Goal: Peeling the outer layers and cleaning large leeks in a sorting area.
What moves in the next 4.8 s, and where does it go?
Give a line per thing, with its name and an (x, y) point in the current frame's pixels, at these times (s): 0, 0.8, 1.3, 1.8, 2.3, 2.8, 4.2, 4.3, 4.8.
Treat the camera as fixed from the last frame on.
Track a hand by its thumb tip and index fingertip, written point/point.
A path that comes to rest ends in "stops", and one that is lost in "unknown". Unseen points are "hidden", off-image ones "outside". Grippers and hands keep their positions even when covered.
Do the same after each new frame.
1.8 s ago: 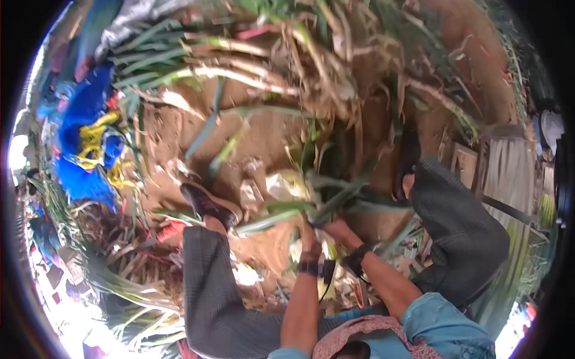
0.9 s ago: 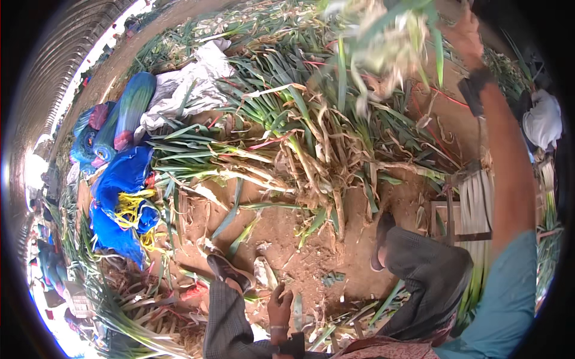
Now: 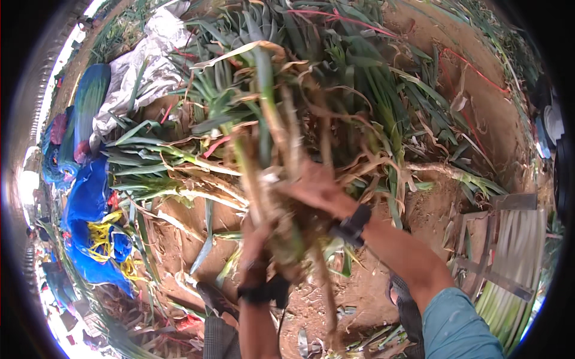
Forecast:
bunch of unpeeled leeks: (270, 135) (224, 179) (236, 173) stops
unpeeled leek: (393, 135) (393, 135) (393, 135) (431, 94) (417, 134) (380, 172) stops
unpeeled leek with dry skin: hidden (298, 150) (288, 139) (264, 143) (267, 152) (267, 152) hidden hidden hidden
large leek with long white stalk: hidden hidden hidden hidden (350, 49) (355, 174) (197, 354) outside outside
left hand: (279, 220)/(269, 210) (230, 288)/(219, 281) (317, 199)/(289, 176) (287, 217)/(282, 210) (346, 131)/(328, 119) (331, 297)/(320, 286) outside outside outside
right hand: (279, 189)/(294, 160) (296, 270)/(287, 237) (398, 192)/(403, 177) (420, 137)/(417, 128) (403, 173)/(404, 171) (373, 236)/(372, 222) outside/(336, 331) outside/(343, 322) unknown

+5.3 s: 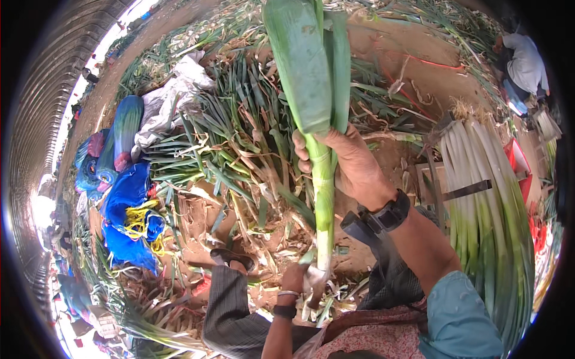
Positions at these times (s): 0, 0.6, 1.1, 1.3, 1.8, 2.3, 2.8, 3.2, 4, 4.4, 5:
large leek with long white stalk: (323, 175) (332, 164) (332, 161) (335, 162) (351, 160) (366, 142) (366, 161) (359, 175) (327, 169) (317, 198) (366, 140)
left hand: (309, 266)/(305, 258) (333, 228)/(325, 223) (307, 215)/(299, 202) (304, 206)/(302, 195) (300, 212)/(300, 205) (243, 270)/(231, 263) (353, 215)/(352, 208) (326, 240)/(346, 235) (307, 210)/(308, 200) (317, 220)/(325, 217) (202, 276)/(205, 274)
right hand: (315, 133)/(303, 124) (313, 129)/(312, 122) (317, 124)/(311, 116) (325, 121)/(310, 116) (366, 112)/(321, 118) (407, 81)/(381, 82) (368, 112)/(347, 113) (355, 120)/(317, 106) (298, 152)/(290, 148) (283, 232)/(267, 207) (384, 89)/(372, 76)

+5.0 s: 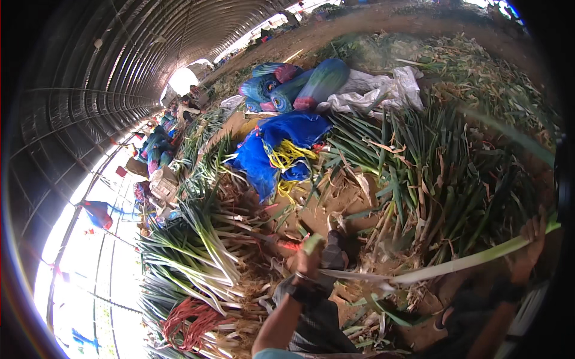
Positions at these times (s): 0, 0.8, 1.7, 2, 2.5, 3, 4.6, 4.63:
large leek with long white stalk: (512, 245) (500, 187) (498, 197) (492, 227) (463, 221) (440, 243) (136, 223) (137, 230)
left hand: (325, 243)/(328, 243) (447, 266)/(450, 260) (450, 282)/(453, 266) (394, 318)/(404, 314) (335, 345)/(336, 332) (401, 286)/(399, 250) (202, 275)/(206, 270) (200, 278)/(203, 274)
right hand: (538, 219)/(537, 204) (481, 227)/(480, 213) (497, 212)/(490, 210) (499, 212)/(494, 216) (465, 206)/(462, 206) (428, 267)/(444, 250) (274, 293)/(264, 278) (281, 293)/(272, 278)

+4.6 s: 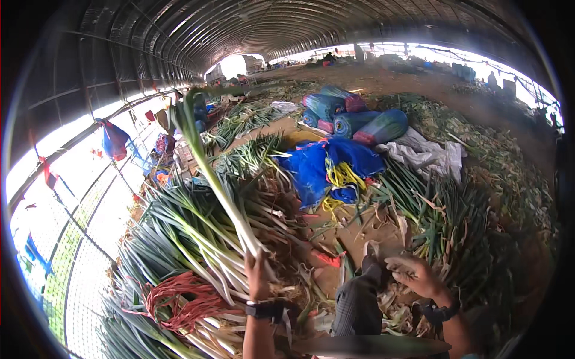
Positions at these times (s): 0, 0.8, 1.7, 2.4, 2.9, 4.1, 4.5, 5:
large leek with broad leaves: hidden (488, 240) (472, 253) (509, 256) (522, 257) (498, 254) (501, 257) (496, 268)
left hand: (265, 255)/(266, 252) (432, 271)/(430, 266) (436, 311)/(432, 313) (420, 324)/(419, 303) (463, 282)/(461, 288) (448, 292)/(447, 301) (472, 287)/(472, 279) (471, 292)/(470, 281)
right hand: (394, 277)/(389, 263) (512, 262)/(509, 258) (516, 275)/(514, 273) (491, 247)/(484, 244) (507, 253)/(506, 247) (475, 276)/(476, 268) (487, 256)/(487, 254) (493, 261)/(491, 257)

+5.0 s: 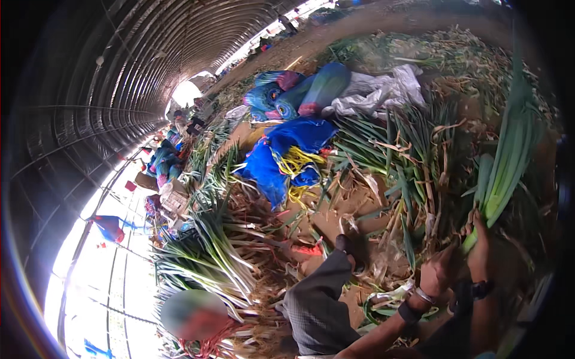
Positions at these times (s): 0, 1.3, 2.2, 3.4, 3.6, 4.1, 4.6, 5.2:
large leek with broad leaves: (476, 233) (480, 245) (454, 222) (481, 232) (478, 233) (483, 245) (480, 237) (490, 237)
left hand: (456, 260)/(452, 246) (432, 260)/(435, 258) (430, 272)/(429, 265) (403, 321)/(407, 314) (453, 261)/(454, 245) (385, 249)/(392, 250) (446, 278)/(446, 270) (408, 303)/(410, 299)
right hand: (477, 215)/(474, 208) (503, 212)/(486, 202) (446, 243)/(445, 227) (502, 202)/(494, 195) (495, 210)/(488, 203) (513, 213)/(496, 204) (500, 205)/(493, 202) (514, 202)/(510, 202)

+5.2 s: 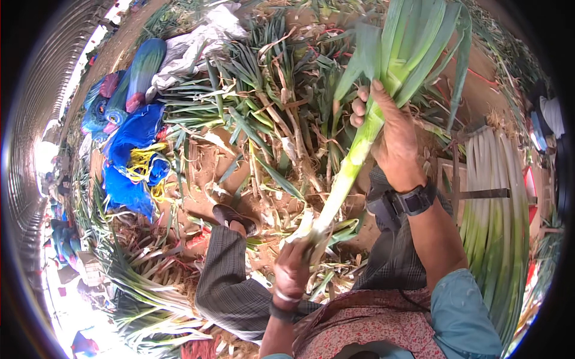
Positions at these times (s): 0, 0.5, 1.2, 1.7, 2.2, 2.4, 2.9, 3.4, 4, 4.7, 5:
large leek with broad leaves: (364, 139) (362, 138) (365, 140) (364, 140) (369, 144) (368, 145) (380, 153) (362, 152) (369, 154) (354, 134) (365, 129)
left hand: (310, 248)/(309, 245) (353, 187)/(336, 157) (350, 186)/(342, 169) (342, 191)/(334, 180) (345, 195)/(341, 182) (349, 191)/(346, 179) (308, 204)/(310, 197) (313, 214)/(297, 191) (213, 238)/(219, 237) (326, 183)/(322, 176) (254, 213)/(255, 200)
right hand: (380, 83)/(372, 86) (396, 95)/(366, 71) (362, 104)/(353, 78) (379, 98)/(355, 74) (381, 105)/(352, 76) (383, 104)/(351, 76) (427, 102)/(354, 72) (381, 97)/(338, 81) (392, 89)/(343, 83) (350, 97)/(347, 88) (385, 88)/(379, 90)

